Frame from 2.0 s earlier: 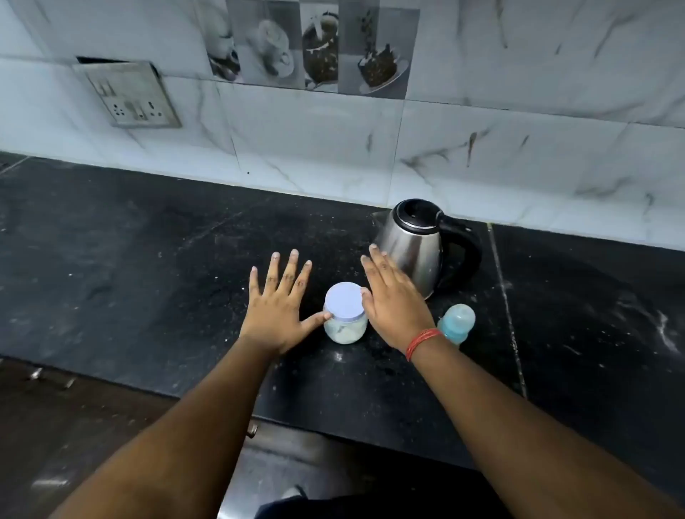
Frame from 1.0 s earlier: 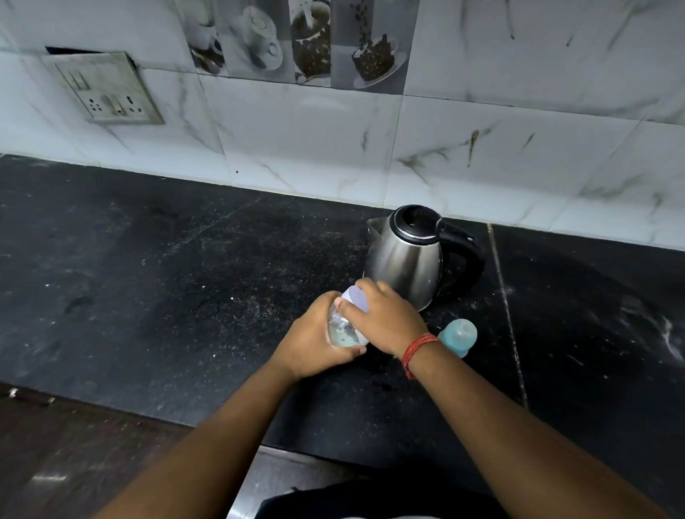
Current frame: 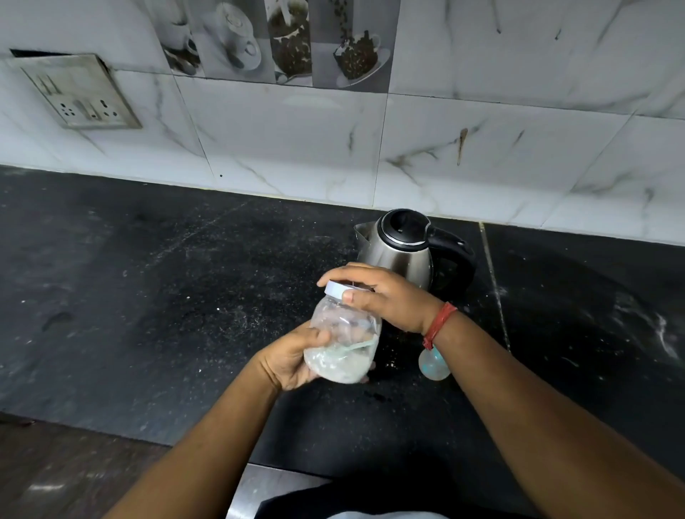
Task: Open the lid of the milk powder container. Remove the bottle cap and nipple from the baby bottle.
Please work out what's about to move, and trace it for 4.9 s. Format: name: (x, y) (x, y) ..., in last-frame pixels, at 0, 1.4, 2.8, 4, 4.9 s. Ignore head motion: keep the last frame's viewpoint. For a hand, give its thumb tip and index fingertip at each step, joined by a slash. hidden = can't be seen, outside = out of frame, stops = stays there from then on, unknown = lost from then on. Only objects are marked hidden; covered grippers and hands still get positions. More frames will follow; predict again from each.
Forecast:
clear milk powder jar: (344, 342) (339, 330) (339, 332) (305, 334) (309, 332)
lavender jar lid: (345, 291) (351, 300) (351, 295) (350, 347) (393, 356)
mint green measuring spoon: (351, 347) (337, 319) (340, 322) (304, 326) (310, 327)
left hand: (347, 340)/(372, 326) (348, 345)/(343, 296) (346, 351)/(344, 298) (317, 354)/(285, 305) (409, 339)/(401, 294)
right hand: (338, 291)/(323, 283) (342, 291)/(337, 266) (344, 308)/(338, 275) (343, 370)/(366, 338) (429, 345)/(441, 328)

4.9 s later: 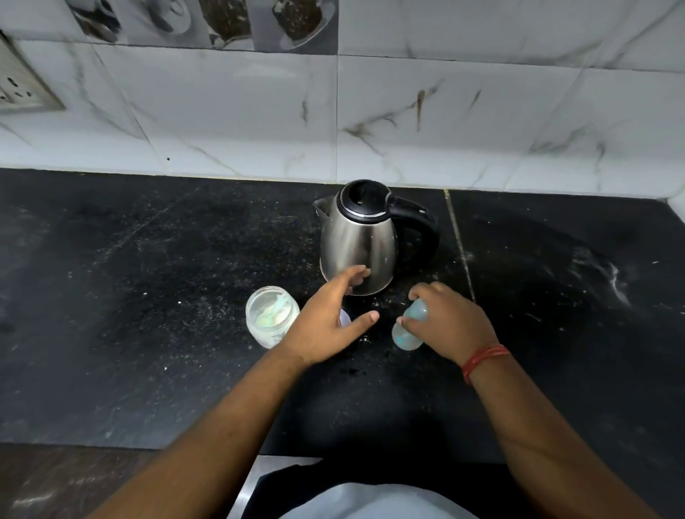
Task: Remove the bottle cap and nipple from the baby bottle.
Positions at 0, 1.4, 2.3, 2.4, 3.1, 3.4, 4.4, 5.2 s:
clear baby bottle: (408, 332) (344, 318) (345, 304) (347, 302) (378, 297) (380, 306) (367, 304) (367, 300)
clear bottle cap: hidden (404, 271) (432, 330) stops
bottle nipple with blue ring: (417, 310) (363, 291) (355, 276) (358, 274) (396, 259) (398, 259) (377, 261) (379, 258)
left hand: (377, 312)/(366, 268) (368, 325)/(363, 296) (365, 308)/(356, 275) (367, 308)/(357, 277) (392, 312)/(393, 283) (394, 316)/(394, 306) (385, 313)/(383, 294) (386, 309)/(384, 290)
right hand: (398, 316)/(410, 298) (397, 257)/(389, 259) (416, 293)/(429, 279) (399, 275)/(404, 266) (360, 264)/(358, 268) (374, 271)/(356, 259) (382, 269)/(377, 227) (373, 272)/(372, 239)

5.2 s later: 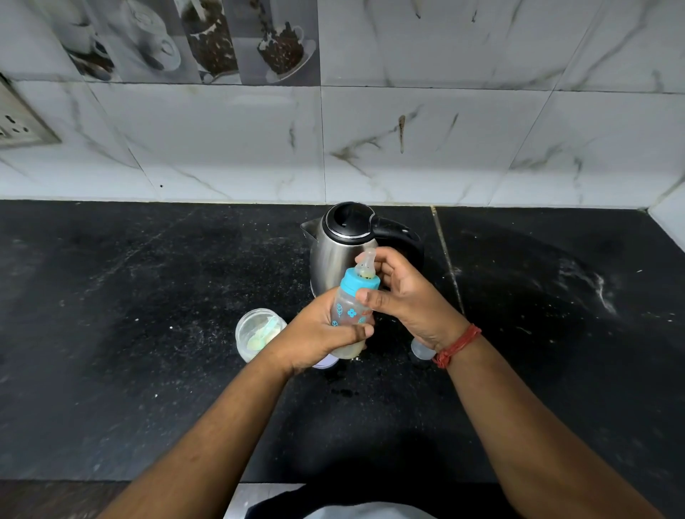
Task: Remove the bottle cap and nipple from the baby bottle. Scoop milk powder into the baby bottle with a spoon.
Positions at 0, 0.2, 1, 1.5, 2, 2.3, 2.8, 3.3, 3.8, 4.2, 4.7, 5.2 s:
clear milk powder jar: (260, 334) (260, 334) (260, 334) (260, 334) (260, 334) (260, 334) (260, 334) (264, 338) (281, 326) (288, 316) (296, 321) (283, 322)
clear baby bottle: (350, 321) (352, 321) (357, 315) (364, 338) (356, 340) stops
bottle nipple with blue ring: (361, 279) (363, 279) (401, 325) (395, 343) stops
mint green measuring spoon: (264, 333) (264, 333) (264, 333) (264, 333) (264, 333) (264, 333) (264, 333) (268, 326) (293, 331) (295, 326) (293, 325) (290, 323)
left hand: (371, 328)/(369, 309) (373, 329)/(371, 310) (371, 335)/(364, 299) (372, 358)/(366, 329) (371, 353)/(354, 306) (335, 311)/(322, 275) (260, 337)/(234, 300) (282, 360)/(264, 312) (301, 350)/(281, 296) (307, 337)/(284, 288) (314, 345)/(296, 294) (305, 342)/(279, 295)
right hand: (355, 293)/(356, 260) (365, 292)/(361, 258) (397, 341)/(400, 312) (390, 354)/(392, 325) (400, 339)/(404, 303) (376, 313)/(376, 282) (288, 326)/(276, 301) (295, 335)/(268, 311) (304, 341)/(300, 315) (312, 329)/(303, 308) (313, 341)/(307, 331) (304, 332)/(301, 324)

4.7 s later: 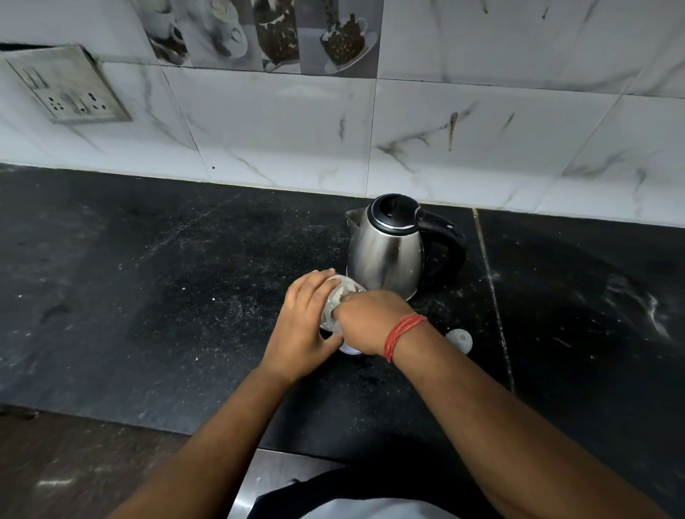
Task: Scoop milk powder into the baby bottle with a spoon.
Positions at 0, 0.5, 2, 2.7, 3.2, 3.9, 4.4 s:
clear milk powder jar: (335, 303) (322, 303) (316, 298) (301, 306) stops
clear baby bottle: (392, 327) (392, 327) (392, 327) (392, 327) (392, 327) (395, 331) (392, 308)
mint green measuring spoon: (331, 307) (329, 305) (329, 292) (334, 285) (369, 276) (442, 291) (432, 283)
left hand: (348, 329)/(336, 278) (341, 325)/(320, 276) (334, 320)/(305, 271) (316, 328)/(293, 287) (326, 295)/(301, 256) (403, 349)/(395, 308) (405, 322)/(398, 289)
right hand: (349, 324)/(343, 315) (342, 314)/(338, 307) (352, 284)/(349, 284) (359, 282)/(357, 279) (395, 277)/(394, 273) (469, 297)/(466, 293) (461, 286)/(459, 284)

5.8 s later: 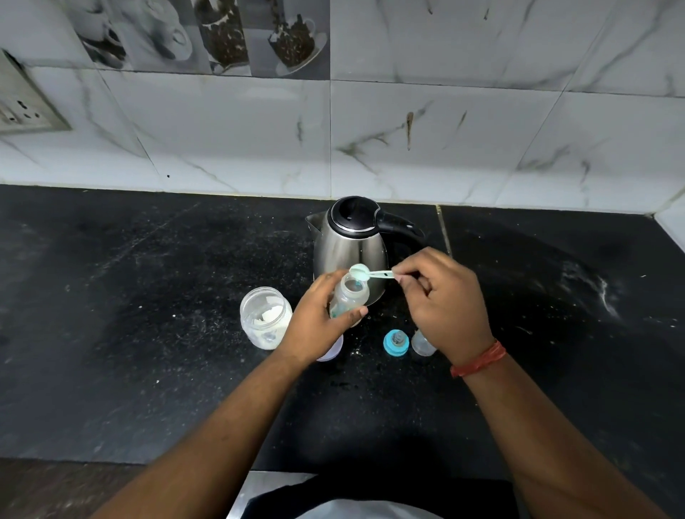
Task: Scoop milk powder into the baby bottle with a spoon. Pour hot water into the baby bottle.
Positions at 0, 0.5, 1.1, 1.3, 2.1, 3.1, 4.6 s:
clear baby bottle: (349, 299) (366, 328) (364, 332) (364, 332) (364, 332) (364, 332) (294, 260)
mint green measuring spoon: (374, 274) (419, 282) (396, 274) (351, 276) (261, 311) hidden hidden
steel electric kettle: (352, 246) (352, 246) (352, 246) (352, 246) (352, 246) (352, 246) (375, 239)
left hand: (365, 309)/(354, 273) (374, 344)/(373, 319) (355, 327)/(345, 296) (312, 313)/(297, 279) (272, 335)/(244, 281) (371, 338)/(364, 295) (317, 267)/(299, 231)
right hand: (406, 274)/(397, 274) (447, 287)/(448, 285) (422, 278)/(423, 275) (375, 273)/(375, 269) (267, 303)/(264, 305) (435, 262)/(444, 248) (432, 236)/(440, 208)

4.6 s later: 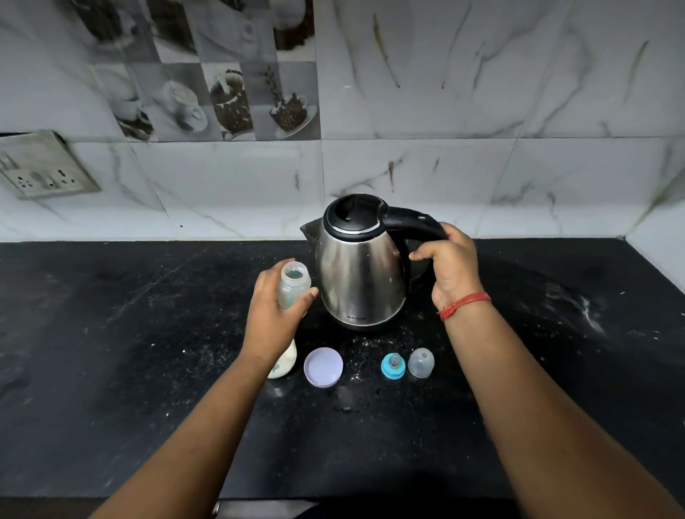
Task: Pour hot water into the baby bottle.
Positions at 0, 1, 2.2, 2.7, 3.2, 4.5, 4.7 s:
clear baby bottle: (293, 287) (302, 293) (307, 297) (312, 289) (315, 281) (300, 282) (299, 285)
steel electric kettle: (362, 264) (388, 279) (389, 268) (391, 258) (393, 248) (367, 270) (358, 275)
left hand: (313, 292)/(297, 262) (320, 300)/(306, 269) (326, 304)/(311, 272) (330, 296)/(313, 262) (334, 290)/(318, 257) (316, 279)/(305, 257) (313, 283)/(303, 259)
right hand: (410, 259)/(414, 235) (429, 246)/(430, 228) (426, 202)/(415, 195) (423, 185)/(407, 180) (422, 172)/(408, 169) (411, 262)/(407, 240) (399, 271)/(394, 247)

